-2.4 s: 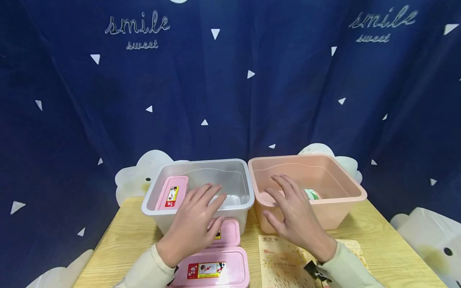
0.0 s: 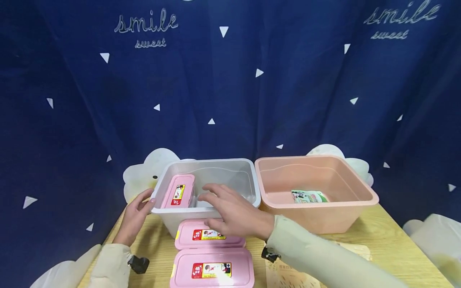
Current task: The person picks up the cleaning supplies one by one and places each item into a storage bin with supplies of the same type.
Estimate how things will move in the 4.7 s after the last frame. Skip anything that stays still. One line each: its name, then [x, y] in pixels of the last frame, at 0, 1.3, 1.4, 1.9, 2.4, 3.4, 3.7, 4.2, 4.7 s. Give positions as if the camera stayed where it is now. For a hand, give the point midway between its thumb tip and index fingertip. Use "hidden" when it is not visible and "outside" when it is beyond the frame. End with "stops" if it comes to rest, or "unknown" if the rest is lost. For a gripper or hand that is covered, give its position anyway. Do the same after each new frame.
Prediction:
right hand: [204, 209] [214, 217] [217, 219] [237, 245] [240, 264] [234, 271] [224, 268] [224, 272] [224, 273]

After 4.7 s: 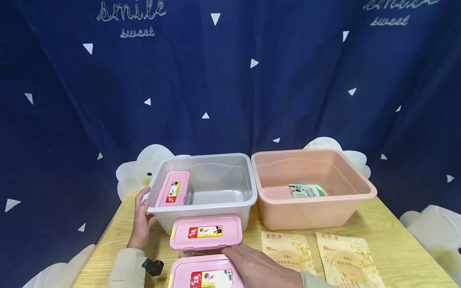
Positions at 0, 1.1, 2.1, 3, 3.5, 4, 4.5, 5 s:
pink-lidded laundry pod box: [210, 278] [213, 281] [251, 248] [259, 198] [245, 182] [231, 172] [226, 175] [221, 166]
right hand: [220, 272] [223, 275] [268, 244] [273, 190] [262, 175] [247, 162] [240, 166] [234, 157]

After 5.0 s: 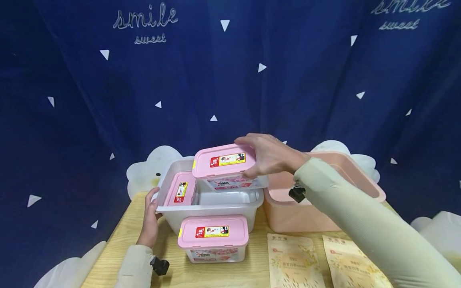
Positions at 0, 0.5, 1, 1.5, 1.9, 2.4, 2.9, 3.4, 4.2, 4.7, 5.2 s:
pink-lidded laundry pod box: [228, 167] [222, 166] [216, 166] [210, 167] [209, 173] [216, 175] [216, 176] [219, 181] stops
right hand: [241, 158] [232, 157] [227, 158] [221, 159] [219, 165] [223, 167] [223, 168] [227, 176] [231, 184] [232, 183] [233, 181]

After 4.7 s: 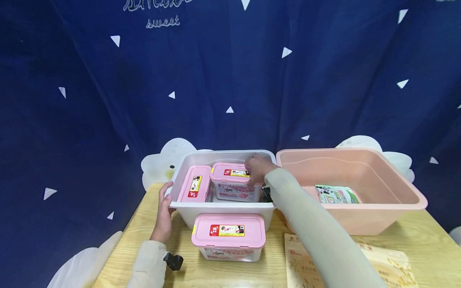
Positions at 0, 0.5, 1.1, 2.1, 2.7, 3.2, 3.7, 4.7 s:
pink-lidded laundry pod box: [236, 181] [236, 181] [236, 183] [241, 190] stops
right hand: [248, 180] [250, 178] [244, 174] [247, 239] [250, 243] [248, 239] [250, 243] [240, 242]

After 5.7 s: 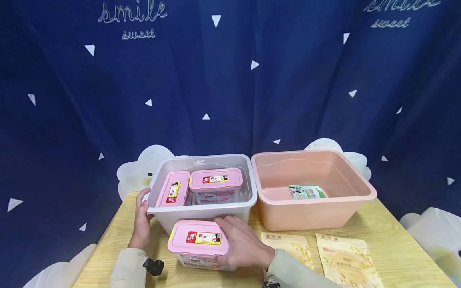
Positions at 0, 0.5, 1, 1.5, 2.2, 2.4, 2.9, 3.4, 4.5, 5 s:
pink-lidded laundry pod box: [204, 244] [207, 251] [245, 252] [277, 213] [272, 178] [259, 175] [225, 172] [209, 170] [201, 182] [201, 188]
right hand: [217, 241] [224, 246] [259, 247] [296, 213] [291, 174] [278, 172] [239, 163] [220, 161] [211, 171] [211, 179]

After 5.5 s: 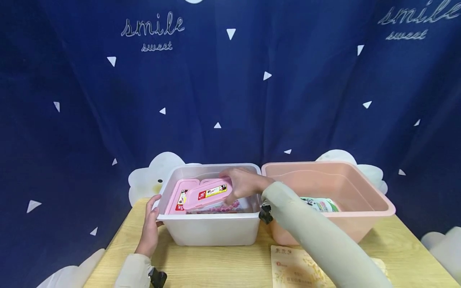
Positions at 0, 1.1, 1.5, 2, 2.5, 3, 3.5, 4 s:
pink-lidded laundry pod box: [212, 197] [217, 201] [218, 201] [221, 203] [223, 204] stops
right hand: [223, 190] [226, 196] [228, 198] [229, 200] [232, 201] [234, 204] stops

